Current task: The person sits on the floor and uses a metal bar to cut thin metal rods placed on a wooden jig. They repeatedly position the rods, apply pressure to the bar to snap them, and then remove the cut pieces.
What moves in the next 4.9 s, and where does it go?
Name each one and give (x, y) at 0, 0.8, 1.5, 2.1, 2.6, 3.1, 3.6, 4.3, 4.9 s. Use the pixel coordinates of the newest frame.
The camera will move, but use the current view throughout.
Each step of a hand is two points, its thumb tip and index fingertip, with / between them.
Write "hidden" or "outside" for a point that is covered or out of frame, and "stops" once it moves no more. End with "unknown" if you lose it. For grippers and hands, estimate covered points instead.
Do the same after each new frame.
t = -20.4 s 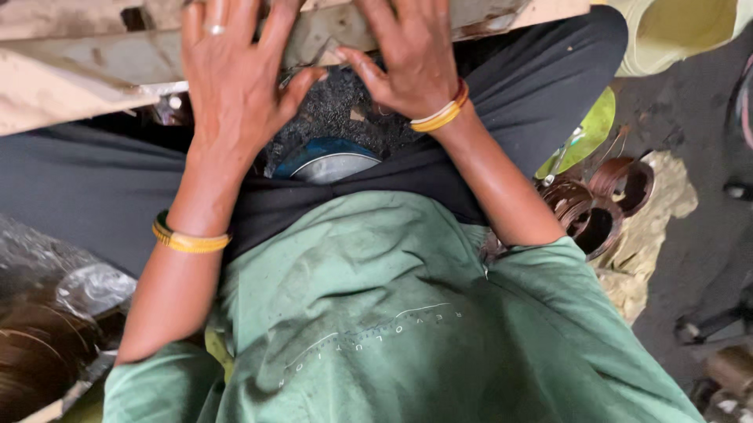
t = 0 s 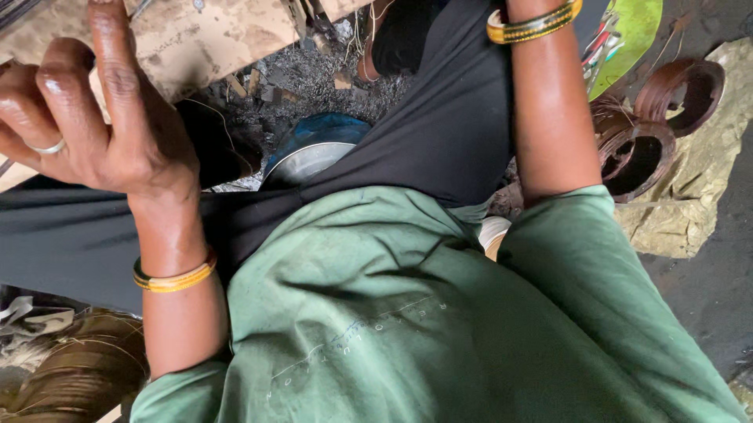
notched metal strip stack: hidden (223, 30) (192, 46) (179, 66) (189, 77) (192, 72) (208, 60) (154, 79) (540, 19)
single notched metal strip: hidden hidden hidden (151, 60) (149, 41) stops
left hand: (100, 21)/outside (167, 68)/(162, 39) (261, 83)/(214, 13) outside (409, 49)/outside (418, 38)/outside (426, 32)/outside outside (506, 30)/outside

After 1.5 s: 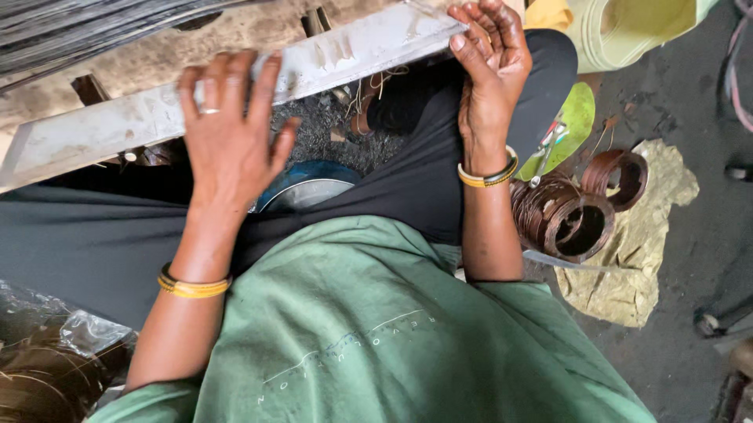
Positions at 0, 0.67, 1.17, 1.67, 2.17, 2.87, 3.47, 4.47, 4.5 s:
notched metal strip stack: (241, 88) (218, 103) (231, 111) (239, 106) (261, 98) (242, 101) (512, 99) (454, 113) (455, 113)
single notched metal strip: hidden (186, 96) (188, 81) stops
knife with dark handle: hidden hidden hidden (595, 0) (456, 81) (506, 46) (527, 70) (481, 105) (476, 101)
left hand: (289, 123)/(268, 67) (355, 37)/outside (412, 112)/(418, 54) (421, 105)/(411, 43) (428, 101)/(420, 50) (488, 61)/(506, 31) (489, 103)/(520, 75) (455, 113)/(472, 88) (455, 116)/(472, 90)
right hand: (455, 43)/(484, 4) (443, 70)/(458, 55) unknown

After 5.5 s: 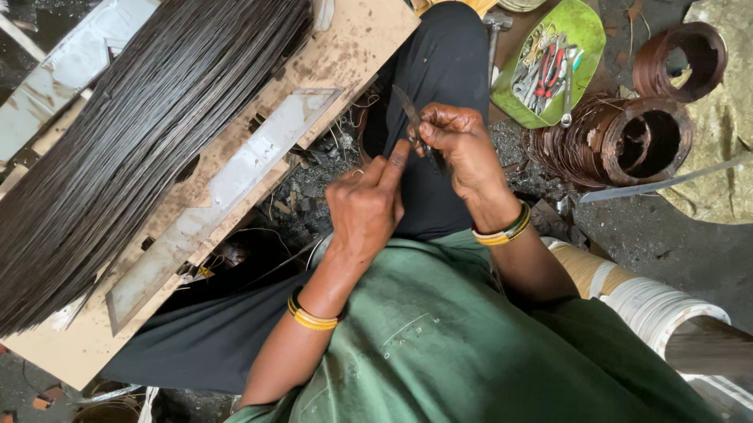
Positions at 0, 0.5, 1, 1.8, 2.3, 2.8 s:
notched metal strip stack: (320, 247) (243, 179) (146, 300) (197, 231) (215, 222) (202, 230)
knife with dark handle: (421, 132) (372, 19) (337, 41) stops
left hand: (389, 177)/(405, 138) (244, 163)/(220, 149) unknown
right hand: (416, 125)/(415, 128) outside (279, 246)/(231, 199) (279, 182)/(255, 166) (294, 171)/(248, 152) (288, 149)/(288, 137)

